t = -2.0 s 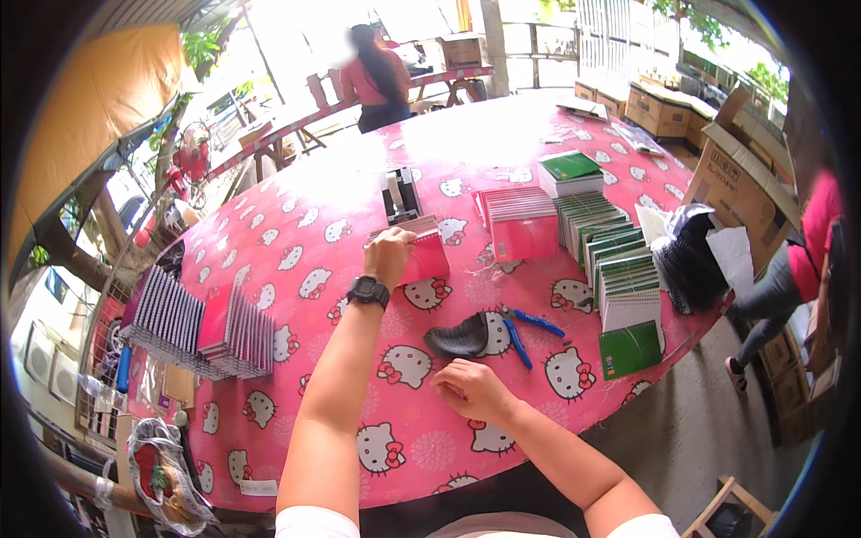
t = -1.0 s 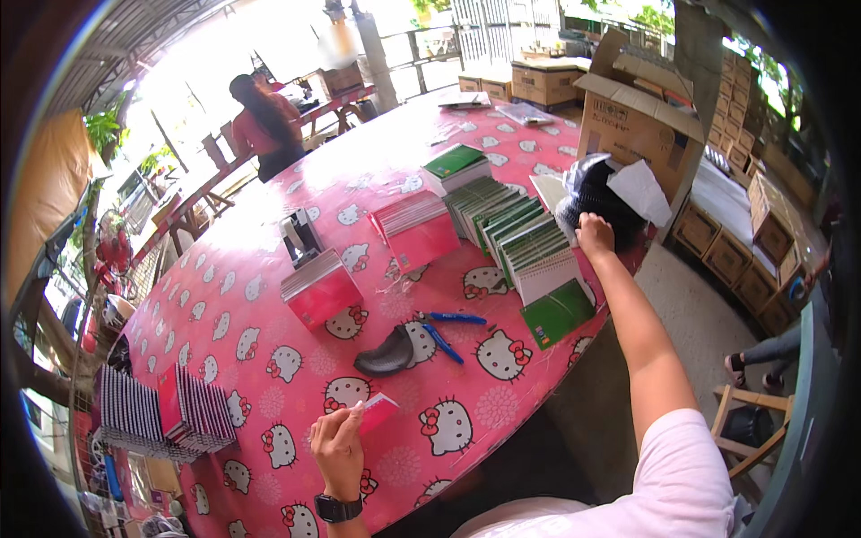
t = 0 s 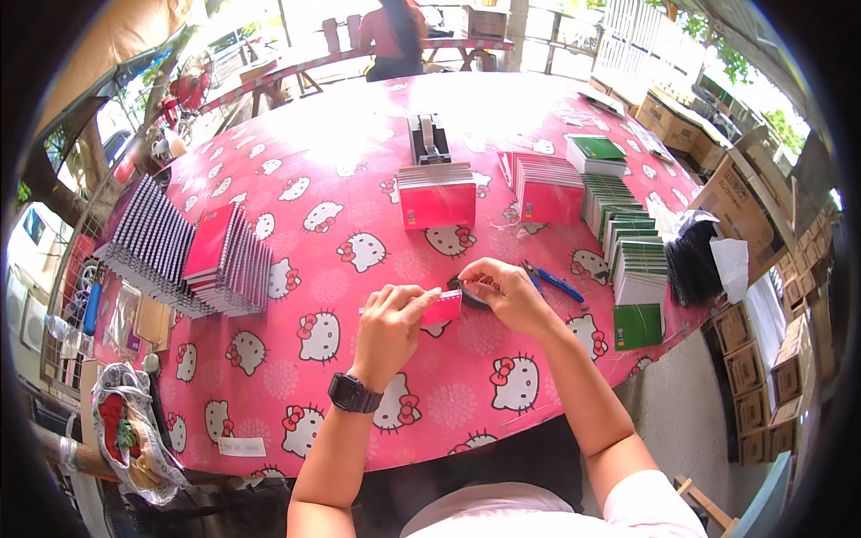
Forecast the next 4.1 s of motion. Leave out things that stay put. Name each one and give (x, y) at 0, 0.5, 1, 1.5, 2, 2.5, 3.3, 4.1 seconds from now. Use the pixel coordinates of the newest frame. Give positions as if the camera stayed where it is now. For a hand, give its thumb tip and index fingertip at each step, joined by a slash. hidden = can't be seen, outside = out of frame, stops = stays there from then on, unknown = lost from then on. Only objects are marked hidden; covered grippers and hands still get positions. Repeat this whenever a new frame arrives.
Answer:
pink notebook: (430, 309) (427, 314) (429, 317) (434, 326) (452, 338) (450, 333) (441, 345) (443, 346)
black rubber pad: (471, 292) (471, 292) (471, 292) (471, 292) (471, 292) (471, 292) (480, 293) (485, 318)
black spiral coil: hidden (471, 302) (473, 310) (478, 323) (476, 331) (476, 331) (501, 352) (502, 351)
left hand: (417, 310)/(436, 290) (418, 316)/(438, 297) (422, 317)/(434, 298) (442, 330)/(435, 319) (452, 334)/(447, 323) (453, 332)/(448, 321) (469, 347)/(471, 329) (453, 350)/(444, 330)
right hand: (470, 287)/(465, 279) (475, 296)/(463, 295) (470, 302)/(461, 302) (468, 326)/(474, 315) (469, 330)/(463, 311) (472, 337)/(458, 305) (467, 312)/(496, 267) (497, 323)/(472, 324)

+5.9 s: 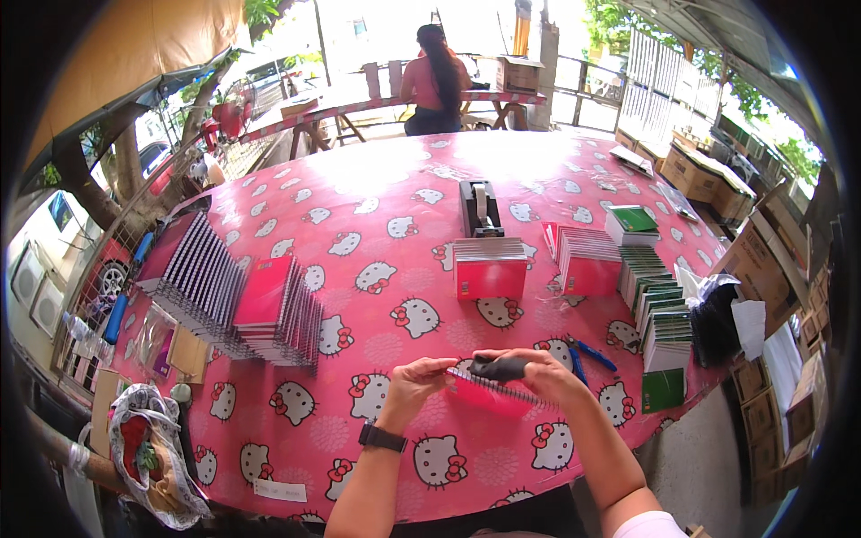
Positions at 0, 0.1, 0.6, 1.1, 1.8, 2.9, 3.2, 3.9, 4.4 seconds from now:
pink notebook: (484, 397) (480, 399) (493, 399) (493, 415) (465, 409) (254, 294) (261, 290) stops
pink notebook: (490, 278) (490, 278) (490, 278) (490, 278) (490, 278) (475, 278) (478, 268) (475, 414) (462, 423)
black rubber pad: (500, 367) (490, 372) (529, 351) stops
black spiral coil: (503, 389) (492, 403) (510, 387) (500, 390) (459, 386) (279, 294) hidden hidden hidden
left hand: (451, 380)/(454, 363) (449, 378)/(452, 362) (485, 386)/(489, 373) (487, 400)/(487, 388) (458, 390)/(449, 375) (283, 344)/(264, 329) (422, 357)/(394, 331) (453, 423)/(465, 399) (453, 425)/(473, 407)
right hand: (517, 370)/(492, 365) (496, 381)/(485, 367) (490, 398)/(498, 370) (489, 401)/(502, 384) (463, 388)/(462, 376) (493, 260)/(491, 256) (497, 286)/(494, 284) (501, 384)/(503, 377) (678, 330)/(683, 326)

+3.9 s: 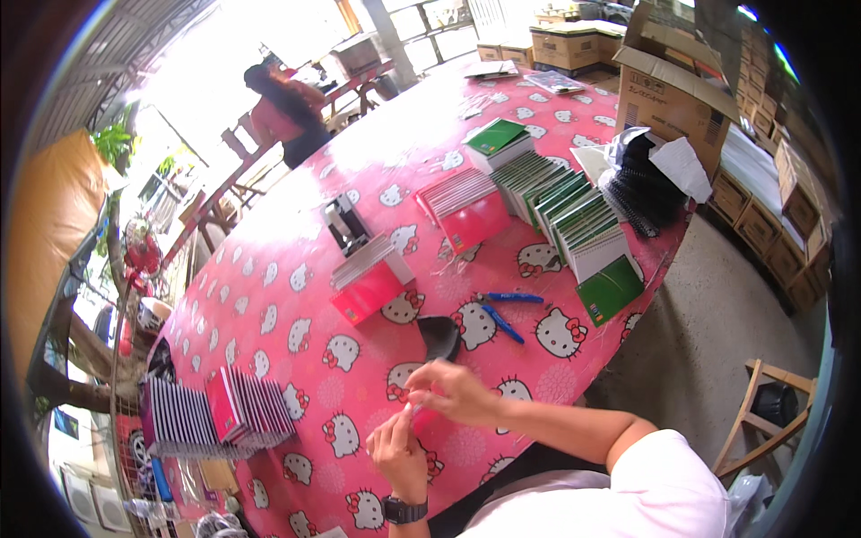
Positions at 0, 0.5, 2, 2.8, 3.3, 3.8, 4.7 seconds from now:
pink notebook: (418, 414) (410, 427) (393, 432) (399, 431) (409, 435) (408, 435) (404, 442)
black rubber pad: (439, 338) (439, 338) (439, 338) (440, 345) (430, 395) (430, 394) (429, 401)
black spiral coil: hidden hidden (435, 392) (455, 393) (455, 407) (455, 401) (440, 422)
left hand: (407, 428)/(402, 407) (406, 431)/(410, 411) (428, 409)/(417, 398) (436, 411)/(424, 403) (432, 426)/(420, 420) (432, 424)/(411, 420) (427, 433)/(396, 415)
right hand: (422, 381)/(421, 374) (614, 208)/(617, 202) (439, 403)/(434, 390) (457, 377)/(434, 333) (444, 409)/(429, 403) (430, 406)/(427, 394) (429, 415)/(425, 402)

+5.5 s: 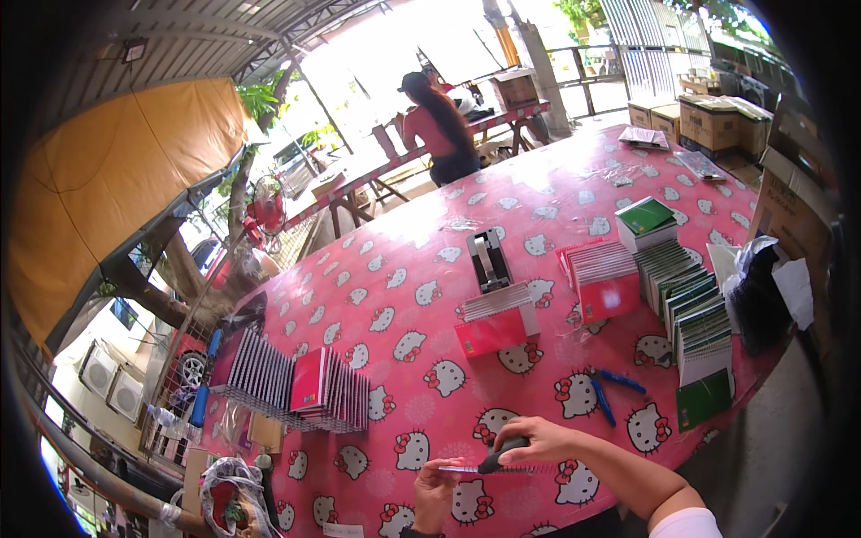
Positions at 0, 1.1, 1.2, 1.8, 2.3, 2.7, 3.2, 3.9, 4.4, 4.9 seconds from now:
pink notebook: (468, 472) (479, 454) (476, 454) (468, 471) (468, 470) (479, 480) (313, 408) (309, 362) (306, 378) (306, 378)
pink notebook: (491, 332) (491, 332) (491, 332) (491, 332) (491, 332) (491, 332) (491, 332) (491, 332) (493, 324) (469, 431)
black rubber pad: (504, 453) (531, 394) stops
black spiral coil: (499, 469) (498, 441) (496, 441) (465, 449) (463, 449) (466, 450) hidden hidden hidden hidden
left hand: (458, 474)/(448, 461) (464, 446)/(464, 432) (464, 445)/(465, 433) (450, 452)/(452, 441) (452, 453)/(451, 444) (463, 457)/(460, 449) (287, 355)/(285, 345) (350, 337)/(330, 317) (497, 310)/(498, 299) (459, 428)/(460, 418)
right hand: (501, 462)/(496, 447) (482, 455)/(482, 431) (482, 450)/(483, 435) (466, 455)/(469, 443) (463, 455)/(464, 443) (462, 458)/(470, 445) (503, 420)/(507, 399) (513, 419)/(512, 415) (510, 426)/(508, 417) (516, 409)/(523, 385)

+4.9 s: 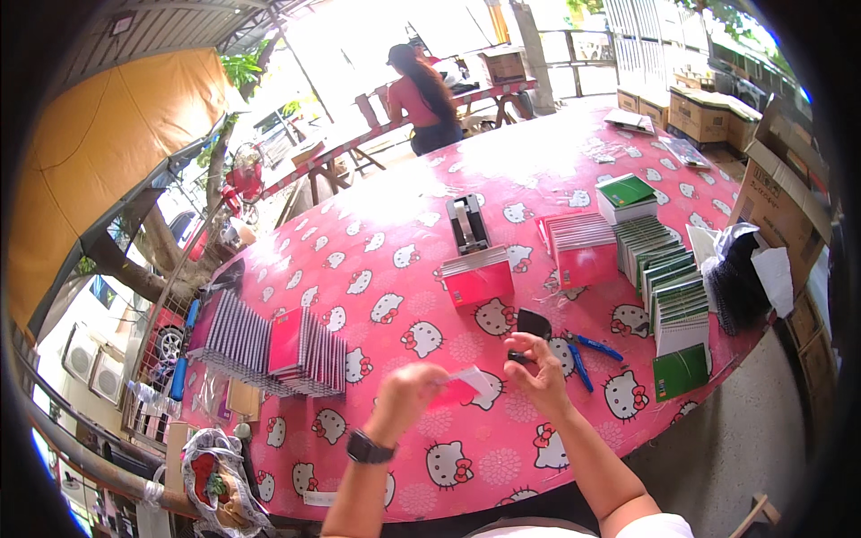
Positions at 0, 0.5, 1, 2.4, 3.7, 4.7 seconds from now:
pink notebook: (451, 390) (444, 412) (477, 414) (460, 421) (459, 424) (462, 427)
black spiral coil: hidden hidden hidden (490, 399) (505, 409) (515, 411)
left hand: (440, 388)/(441, 377) (446, 420)/(422, 393) (467, 421)/(475, 412) (468, 421)/(473, 408) (484, 423)/(478, 415) (488, 426)/(482, 419)
right hand: (497, 369)/(503, 345) (468, 402)/(469, 393) (705, 263)/(706, 259) (493, 401)/(478, 387) (500, 411)/(488, 403) (508, 421)/(495, 411)

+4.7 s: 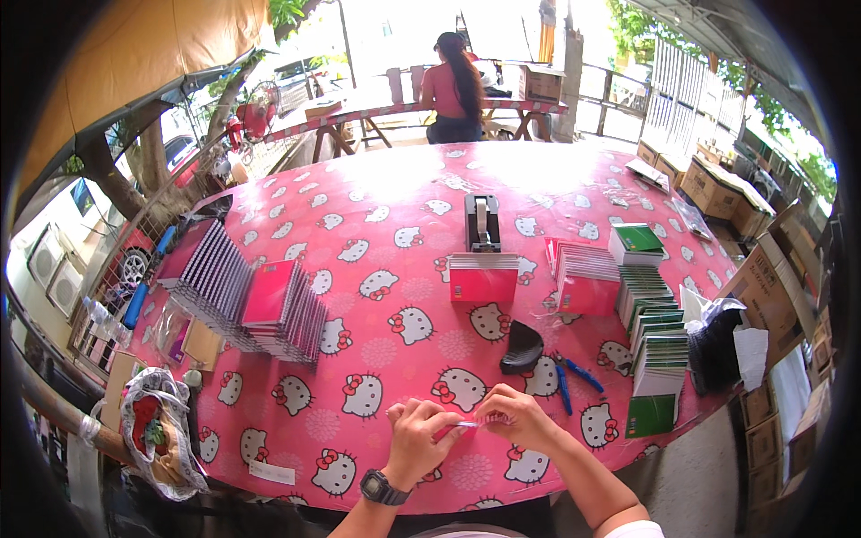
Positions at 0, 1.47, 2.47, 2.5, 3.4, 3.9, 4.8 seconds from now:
pink notebook: (444, 428) (444, 429) (442, 434) (443, 434) (436, 433) (431, 435) (423, 426)
black rubber pad: (522, 347) (522, 347) (522, 347) (522, 347) (502, 351) (484, 417) (460, 423)
black spiral coil: (495, 420) (498, 428) (501, 436) (501, 437) (498, 445) (487, 445) (468, 435)
left hand: (464, 430)/(460, 422) (463, 432)/(458, 423) (479, 441)/(475, 428) (480, 441)/(475, 427) (469, 441)/(464, 428) (450, 443)/(449, 424) (408, 424)/(403, 406)
right hand: (485, 429)/(477, 416) (484, 430)/(479, 419) (494, 416)/(498, 394) (497, 407)/(500, 381) (493, 376)/(503, 344) (487, 431)/(478, 419) (474, 426)/(457, 421)

